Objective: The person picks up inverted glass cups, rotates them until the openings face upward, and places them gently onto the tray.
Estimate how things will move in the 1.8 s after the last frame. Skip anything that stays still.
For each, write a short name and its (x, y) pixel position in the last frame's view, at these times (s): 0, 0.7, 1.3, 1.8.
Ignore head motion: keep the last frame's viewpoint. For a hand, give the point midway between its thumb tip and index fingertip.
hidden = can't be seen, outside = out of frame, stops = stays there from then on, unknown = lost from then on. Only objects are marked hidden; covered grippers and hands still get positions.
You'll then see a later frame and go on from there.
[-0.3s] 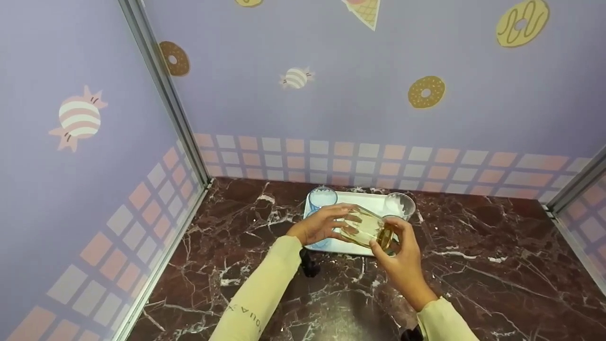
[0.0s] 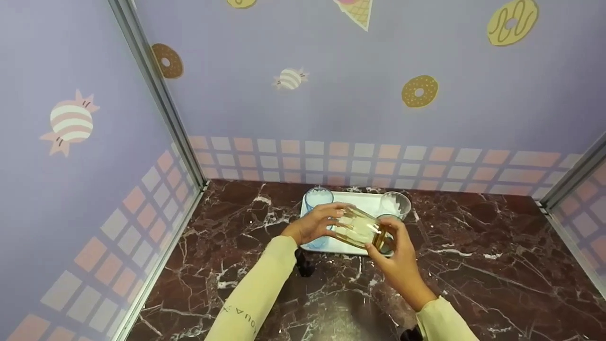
left hand: (346, 206) (343, 204) (360, 218) (364, 221)
right hand: (370, 228) (373, 229) (374, 231) (382, 233)

